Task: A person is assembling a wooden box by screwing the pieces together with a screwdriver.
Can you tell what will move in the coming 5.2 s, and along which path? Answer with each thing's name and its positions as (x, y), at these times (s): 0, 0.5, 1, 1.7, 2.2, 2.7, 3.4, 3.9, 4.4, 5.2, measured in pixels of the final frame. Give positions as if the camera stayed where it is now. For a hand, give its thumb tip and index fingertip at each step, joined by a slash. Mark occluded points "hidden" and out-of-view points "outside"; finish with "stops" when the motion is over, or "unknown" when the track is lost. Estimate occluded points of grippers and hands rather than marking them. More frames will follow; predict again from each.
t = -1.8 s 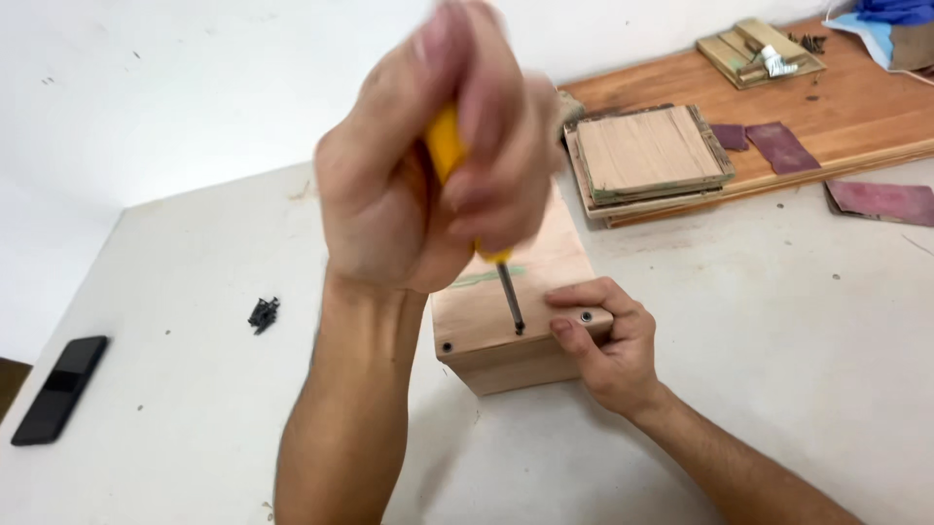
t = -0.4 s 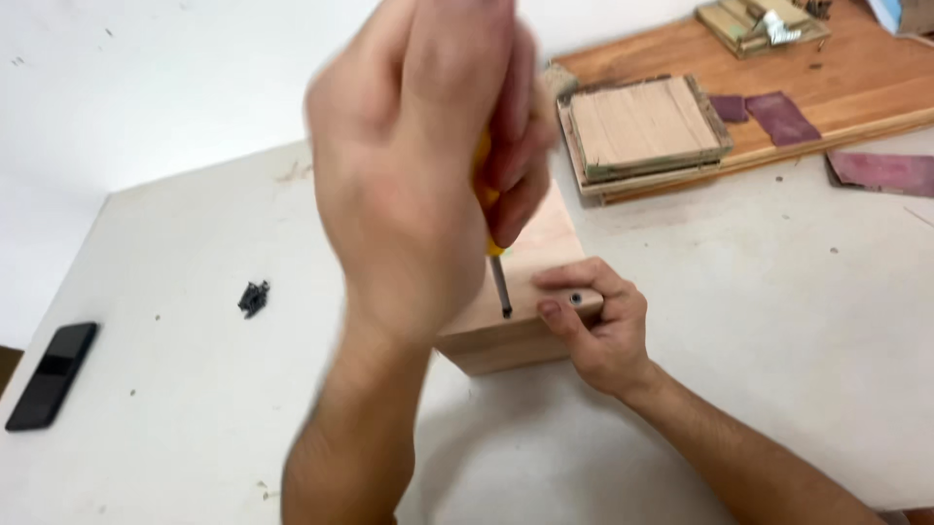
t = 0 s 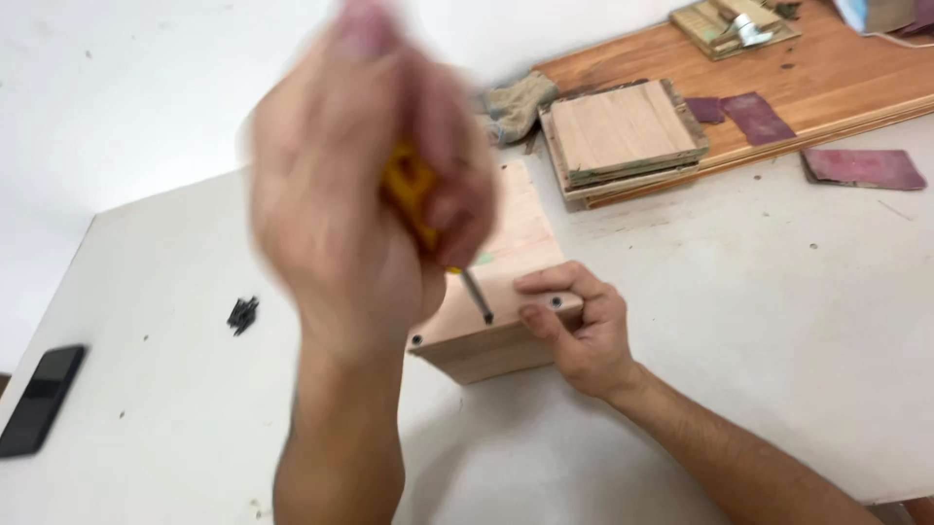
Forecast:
yellow-handled screwdriver: (414, 197) (359, 255) (422, 201) (442, 222) (436, 167) (379, 187) (433, 189) (412, 197) (399, 182) (419, 167)
L-shaped plywood box assembly: (496, 295) (495, 340) (487, 294) (488, 314) (488, 288) (490, 287) (496, 286) (497, 296) (496, 289) (481, 290)
left hand: (379, 39)/(421, 151) (337, 214)/(384, 281) outside/(466, 139) (488, 106)/(494, 207) (376, 6)/(480, 49) (305, 23)/(377, 101) (438, 43)/(496, 59) (360, 35)/(440, 82) (310, 21)/(402, 78) (388, 4)/(463, 41)

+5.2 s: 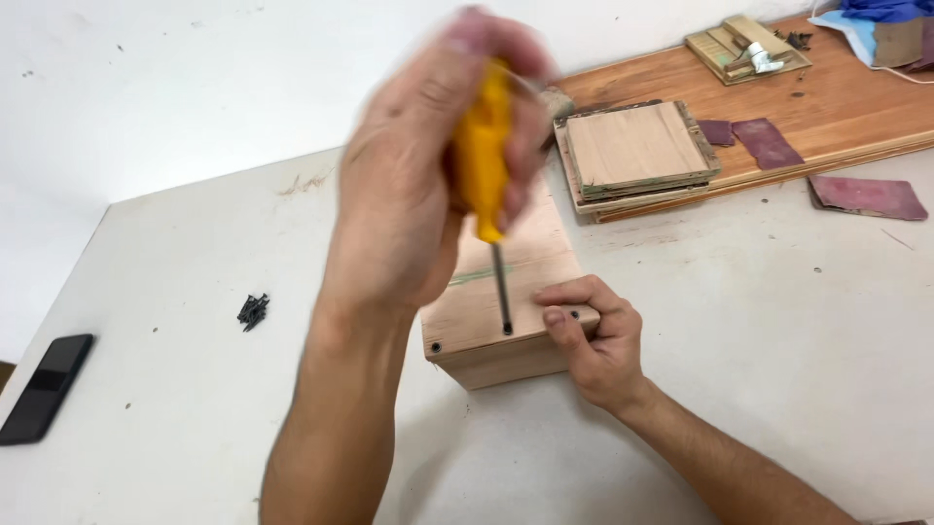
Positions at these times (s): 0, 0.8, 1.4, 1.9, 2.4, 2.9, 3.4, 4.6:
yellow-handled screwdriver: (486, 187) (558, 230) (511, 191) (507, 194) (496, 199) (495, 201) (480, 175) (488, 219)
left hand: (480, 45)/(536, 77) (550, 109)/(577, 174) (474, 34)/(516, 89) (436, 50)/(483, 104) (426, 59)/(477, 141) (487, 85)/(493, 174) (505, 82)/(487, 164) (429, 91)/(480, 145)

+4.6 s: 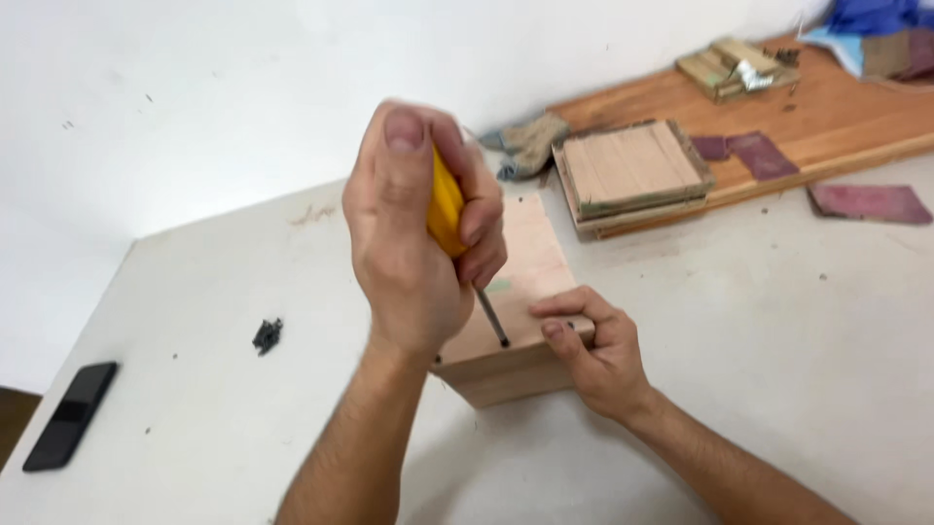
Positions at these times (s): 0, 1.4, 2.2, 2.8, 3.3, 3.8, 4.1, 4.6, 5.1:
yellow-handled screwdriver: (448, 226) (359, 258) (330, 352) (334, 343) (341, 330) stops
L-shaped plywood box assembly: (514, 314) (506, 310) (498, 280) (485, 387) (511, 425) (473, 421) (481, 415) (493, 416) (570, 356)
left hand: (402, 121)/(457, 167) (312, 190)/(358, 189) (378, 316)/(385, 306) (384, 315)/(384, 295) (400, 302)/(441, 298) (421, 280)/(455, 308) (426, 291)/(429, 325) (412, 295)/(430, 331) (478, 454)/(497, 428)
right hand: (550, 320)/(538, 310) (541, 334)/(543, 313) (515, 322)/(512, 307) (475, 469)/(457, 410) (593, 399)/(588, 348) (451, 490)/(479, 416) (444, 459)/(498, 442) (469, 458)/(507, 428) (569, 416)/(576, 410)

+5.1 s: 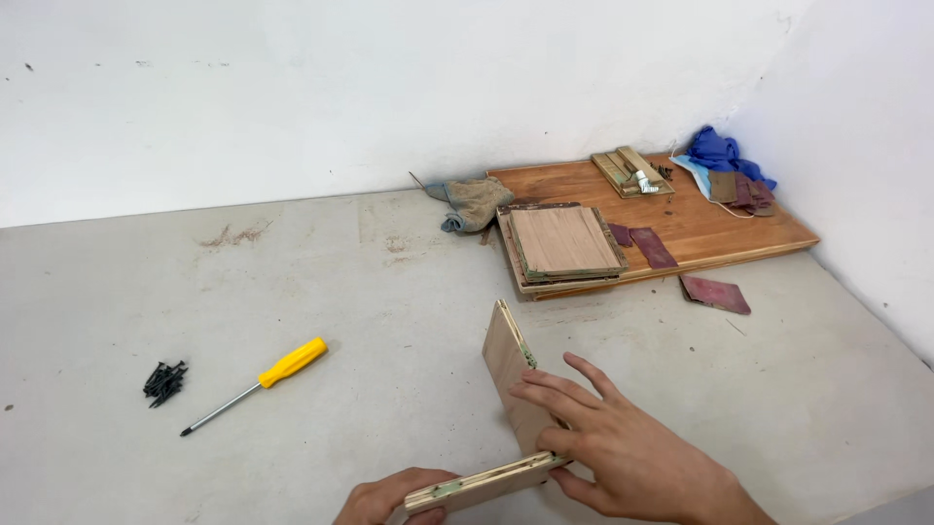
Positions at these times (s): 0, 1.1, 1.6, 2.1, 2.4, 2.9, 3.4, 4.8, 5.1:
L-shaped plywood box assembly: (522, 408) (539, 403) (539, 403) (539, 403) (539, 403) (539, 403) (539, 403) (534, 362) (529, 364)
square plywood panel: (563, 242) (556, 239) (534, 193) (504, 219) (456, 279) (407, 341) (394, 364) (389, 347) (397, 351)
left hand: (441, 510)/(459, 481) (533, 255)/(519, 243) (493, 213)/(488, 181) (454, 220)/(447, 187) (428, 352)/(422, 331) (421, 413)/(390, 319) (416, 426)/(412, 411) (415, 381)/(422, 385) (414, 389)/(425, 397)
right hand: (550, 473)/(556, 467) (606, 249)/(614, 240) (588, 234)/(611, 197) (573, 276)/(585, 245) (536, 265)/(523, 224) (393, 299)/(385, 270) (402, 336)/(399, 285) (417, 468)/(410, 349) (419, 482)/(414, 349)

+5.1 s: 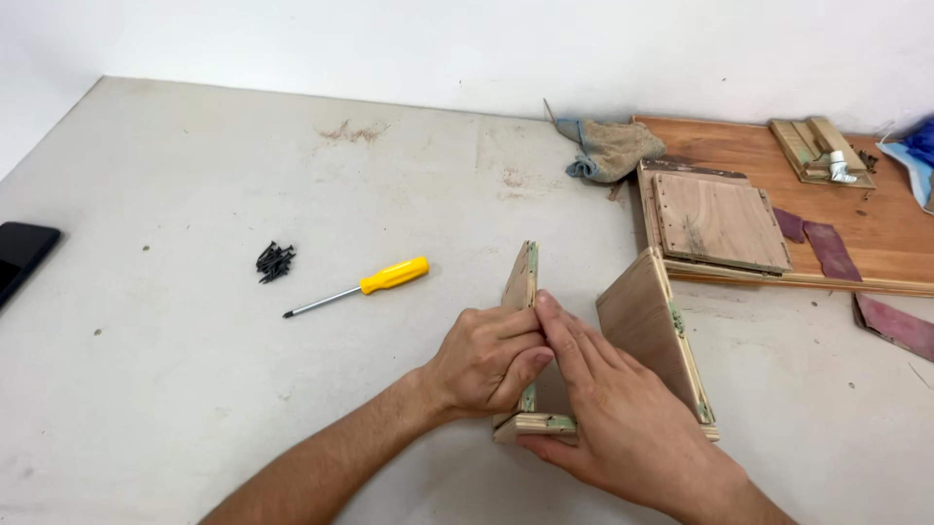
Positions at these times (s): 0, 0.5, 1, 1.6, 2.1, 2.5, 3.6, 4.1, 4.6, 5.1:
square plywood panel: (522, 298) (516, 302) (513, 306) (513, 327) (517, 325) (514, 323) (513, 331) stops
black screw: hidden hidden hidden hidden hidden (520, 485) (522, 447) stops
left hand: (544, 347)/(545, 356) (538, 351)/(547, 342) (542, 365)/(535, 361) (264, 270)/(275, 254) (279, 249)/(292, 247) (511, 499)/(517, 500) (527, 466)/(521, 447) (533, 453)/(536, 467) (527, 457)/(539, 474) (528, 447)/(540, 474)
right hand: (514, 442)/(545, 300) (510, 440)/(526, 299) (518, 443)/(530, 306) (513, 442)/(496, 339) (525, 443)/(500, 341) (526, 442)/(499, 336) (530, 445)/(497, 345) (537, 444)/(498, 349) stops

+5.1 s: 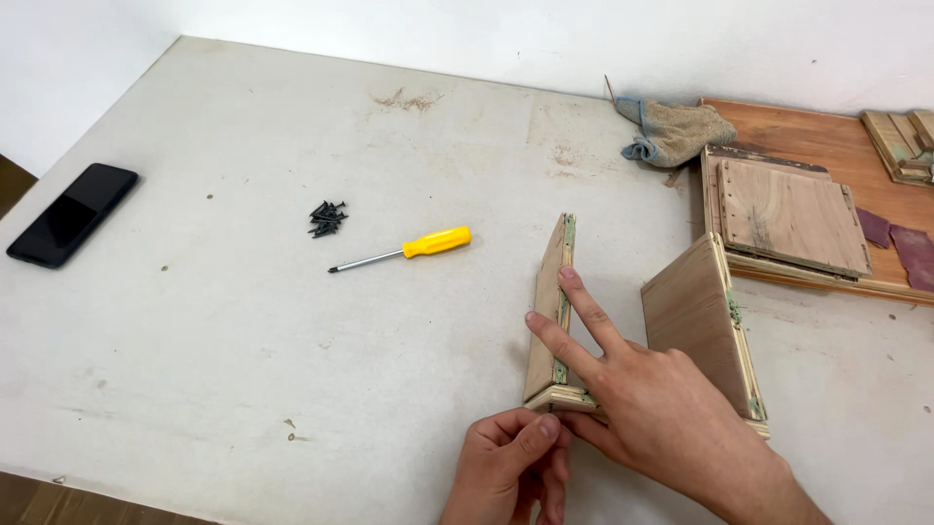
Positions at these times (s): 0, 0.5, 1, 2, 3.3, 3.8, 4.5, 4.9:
yellow-handled screwdriver: (416, 248) (416, 248) (416, 248) (416, 248) (416, 248) (396, 255) (353, 412) (377, 464)
left hand: (556, 415)/(566, 443) (571, 432)/(521, 341) (578, 417)/(540, 342) (565, 428)/(549, 473) (555, 414)/(570, 452) (446, 261)/(454, 221) (373, 412)/(340, 406) (361, 506)/(328, 498)
right hand: (559, 415)/(532, 321) (553, 419)/(534, 321) (555, 419)/(533, 325) (560, 419)/(547, 336) (558, 417)/(543, 332) (563, 413)/(562, 366) (552, 413)/(556, 346) (550, 409)/(553, 366)

